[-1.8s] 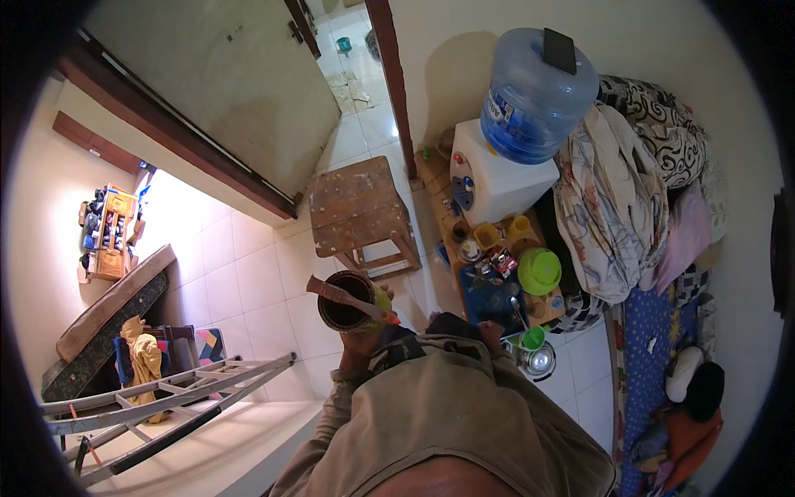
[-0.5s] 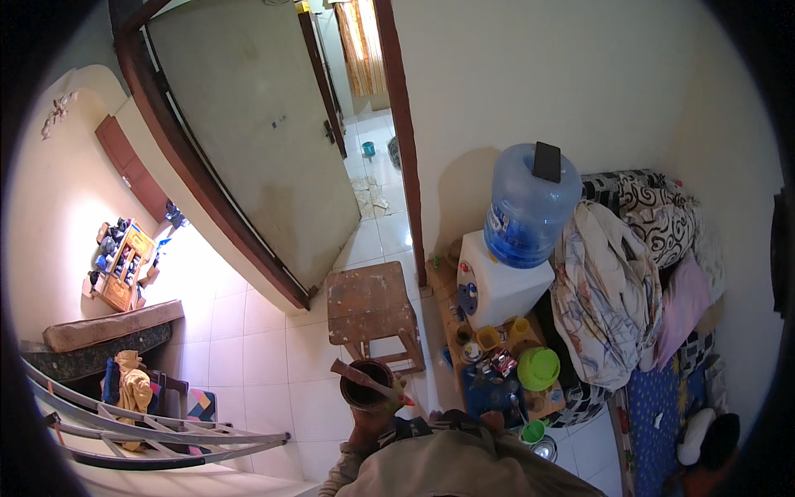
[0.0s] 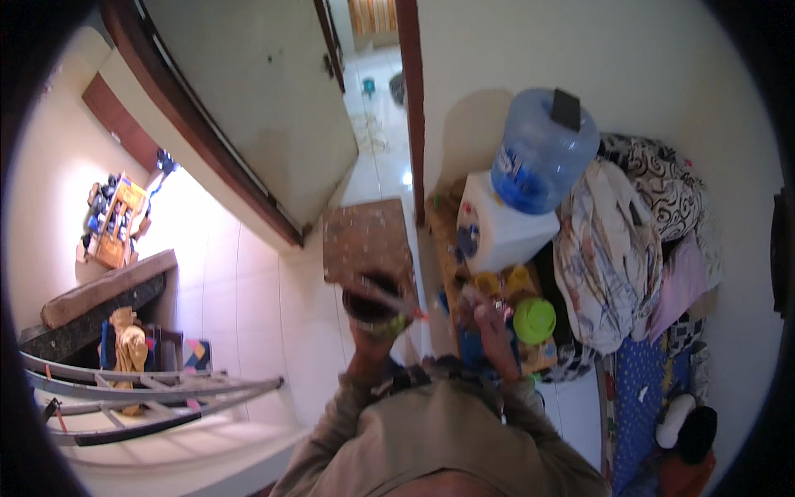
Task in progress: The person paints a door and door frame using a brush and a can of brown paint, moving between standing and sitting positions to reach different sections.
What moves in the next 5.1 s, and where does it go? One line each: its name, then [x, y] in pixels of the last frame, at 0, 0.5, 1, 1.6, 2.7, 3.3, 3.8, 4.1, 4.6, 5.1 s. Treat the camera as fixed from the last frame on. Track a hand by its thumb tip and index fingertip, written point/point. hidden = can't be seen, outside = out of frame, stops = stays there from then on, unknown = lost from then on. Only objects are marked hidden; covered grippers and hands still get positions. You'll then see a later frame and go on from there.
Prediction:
yellow-green can of brown paint: [374, 304] [384, 258] [374, 233] [368, 220] [361, 176] [351, 198] [354, 184] [355, 182] [357, 190] [362, 194]
paintbrush with orange-tipped handle: [381, 294] [388, 245] [351, 178] [348, 177] [429, 71] [422, 20] [425, 0] [424, 31] [421, 29] [419, 1]
left hand: [415, 322]/[390, 286] [354, 252]/[379, 240] [347, 224]/[370, 213] [337, 212]/[362, 204] [372, 181]/[362, 170] [335, 202]/[347, 193] [371, 190]/[349, 188] [372, 190]/[352, 182] [337, 194]/[352, 185] [344, 201]/[359, 189]
right hand: [473, 313]/[471, 296] [429, 283]/[401, 246] [361, 173]/[366, 161] [349, 177]/[355, 167] [447, 82]/[442, 76] [422, 28]/[421, 15] [424, 8]/outside [425, 31]/[421, 23] [422, 27]/[419, 21] outside

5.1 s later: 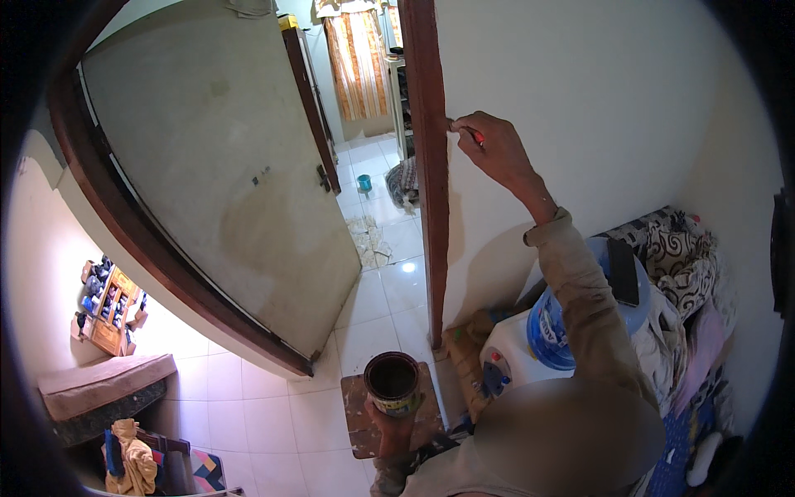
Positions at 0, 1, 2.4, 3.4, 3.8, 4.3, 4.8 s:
yellow-green can of brown paint: [393, 384] [391, 383] [399, 383] [373, 426] [350, 447] [340, 451] [342, 453]
paintbrush with orange-tipped handle: [462, 129] outside hidden [456, 404] [438, 418] [428, 423] [436, 426]
left hand: [373, 395]/[388, 376] [366, 395]/[384, 375] [372, 396]/[388, 375] [355, 423]/[380, 408] [343, 447]/[362, 430] [337, 452]/[356, 438] [327, 450]/[354, 439]
right hand: [463, 125]/[457, 113] [451, 5]/outside outside [482, 402]/[473, 404] [461, 418]/[451, 418] [453, 430]/[442, 425] [438, 439]/[435, 426]

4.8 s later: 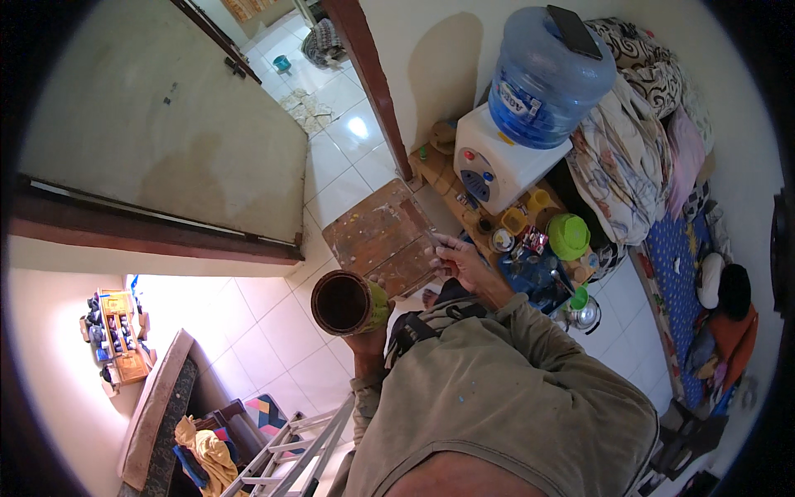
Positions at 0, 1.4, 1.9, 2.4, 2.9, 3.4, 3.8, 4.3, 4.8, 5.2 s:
yellow-green can of brown paint: [348, 303] [386, 246] [394, 239] [393, 230] [386, 226] [361, 234] [339, 236] [340, 250] stops
paintbrush with orange-tipped handle: [432, 235] [385, 229] [383, 215] [401, 183] [420, 200] [430, 187] [417, 175] [408, 164] [409, 164] [407, 157]
left hand: [332, 307]/[353, 281] [353, 256]/[371, 231] [354, 248]/[373, 225] [354, 248]/[375, 223] [358, 246]/[372, 221] [355, 240]/[363, 224] [344, 230]/[345, 218] [334, 240]/[341, 228] [331, 243]/[339, 235] [331, 242]/[339, 234]
right hand: [440, 247]/[432, 237] [390, 225]/[392, 216] [380, 228]/[381, 213] [406, 167]/[409, 167] [445, 180]/[442, 186] [446, 197]/[437, 194] [420, 188]/[419, 184] [409, 172]/[410, 168] [412, 172]/[413, 166] [409, 165]/[411, 159]

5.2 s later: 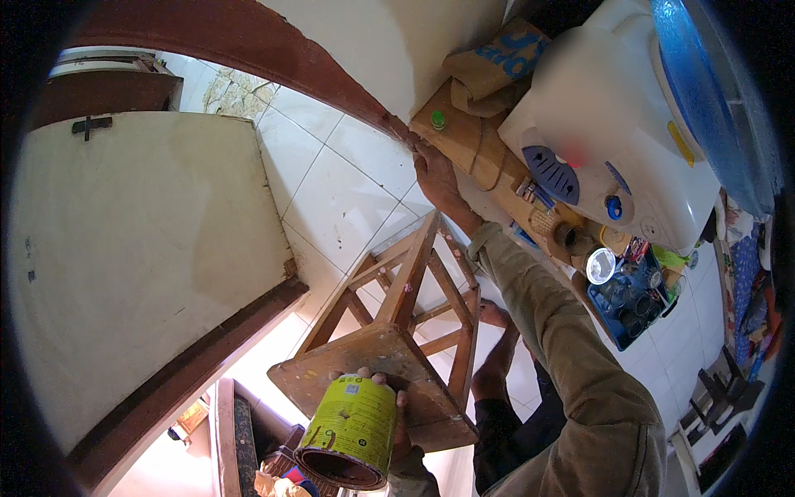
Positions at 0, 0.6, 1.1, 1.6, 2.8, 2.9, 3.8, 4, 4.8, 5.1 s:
yellow-green can of brown paint: [349, 432] [349, 432] [352, 424] [355, 423] [429, 488] [434, 494] outside outside [398, 490] [400, 477]
paintbrush with orange-tipped handle: [409, 138] [411, 141] [401, 130] [375, 117] [533, 427] [528, 462] outside outside [408, 489] [407, 476]
left hand: [327, 421]/[333, 381] [333, 414]/[334, 379] [331, 417]/[335, 375] [323, 420]/[333, 372] [481, 483]/[453, 475] [479, 490]/[451, 480] outside/[427, 494] outside [431, 494]/[384, 485] [392, 489]/[386, 468]
right hand: [418, 154]/[416, 139] [419, 157]/[418, 143] [408, 153]/[408, 145] [395, 144]/[384, 113] [569, 443]/[550, 421] [567, 473]/[548, 453] outside outside [541, 344]/[544, 332] [555, 310]/[558, 299]

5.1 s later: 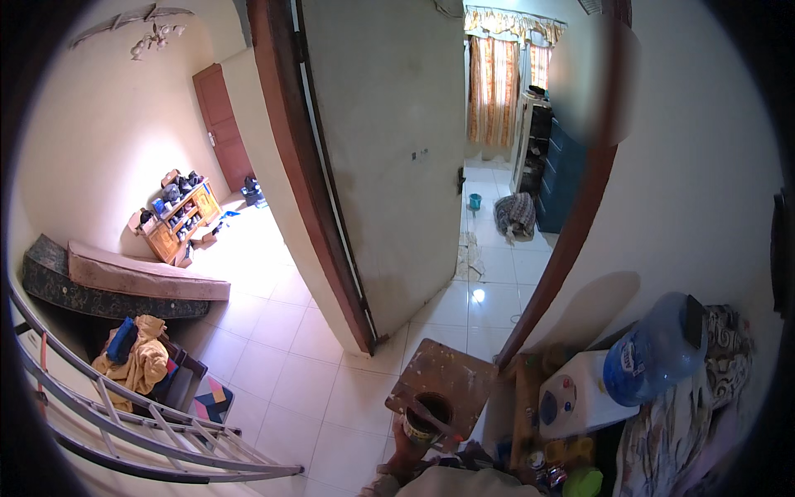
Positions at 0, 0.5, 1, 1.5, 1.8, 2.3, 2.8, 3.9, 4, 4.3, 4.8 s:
yellow-green can of brown paint: [427, 419] [430, 418] [431, 416] [435, 419] [429, 418] [424, 419] [433, 417] [432, 421] [432, 421] [427, 423] [412, 432]
paintbrush with orange-tipped handle: [434, 420] [432, 419] [437, 418] [442, 421] [437, 419] [433, 419] [440, 416] [435, 417] [436, 417] [430, 419] [420, 431]
left hand: [413, 421]/[426, 411] [413, 428]/[427, 412] [436, 429]/[429, 407] [413, 410]/[433, 399] [411, 408]/[431, 397] [407, 415]/[428, 404] [429, 426]/[429, 411] [419, 425]/[427, 412] [408, 421]/[425, 411] [401, 423]/[421, 413] [425, 443]/[409, 422]
right hand: [508, 457]/[509, 459] [505, 450]/[505, 454] [505, 434]/[503, 439] [499, 406]/[498, 412] [496, 402]/[495, 408] [493, 405]/[493, 411] [500, 418]/[499, 425] [513, 439]/[510, 446] [513, 440]/[510, 447] [512, 444]/[509, 450] [499, 439]/[494, 446]

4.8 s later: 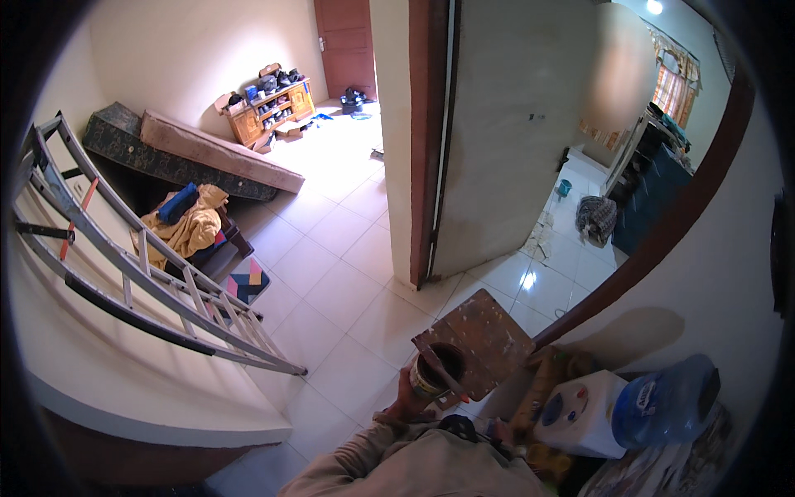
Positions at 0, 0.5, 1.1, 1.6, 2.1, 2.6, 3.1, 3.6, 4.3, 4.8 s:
yellow-green can of brown paint: [436, 370] [417, 394] [400, 407] [404, 399] [400, 402] [387, 391] [360, 389] [363, 381] [377, 384] [384, 398]
paintbrush with orange-tipped handle: [443, 373] [419, 392] [401, 406] [403, 398] [400, 402] [384, 394] [355, 392] [357, 384] [371, 387] [380, 401]
left hand: [443, 386]/[437, 360] [392, 393]/[414, 383] [379, 408]/[398, 397] [384, 399]/[408, 389] [381, 400]/[402, 389] [369, 388]/[391, 380] [343, 381]/[373, 377] [352, 377]/[380, 374] [362, 378]/[393, 376] [365, 388]/[394, 385]
right hand: [498, 415]/[489, 421] [478, 407]/[473, 414] [477, 404]/[473, 408] [481, 444]/[480, 445] [471, 462]/[472, 465] [467, 462]/[468, 464] [461, 470]/[459, 472] [454, 458]/[455, 460] [454, 463]/[453, 464] [460, 464]/[458, 466]

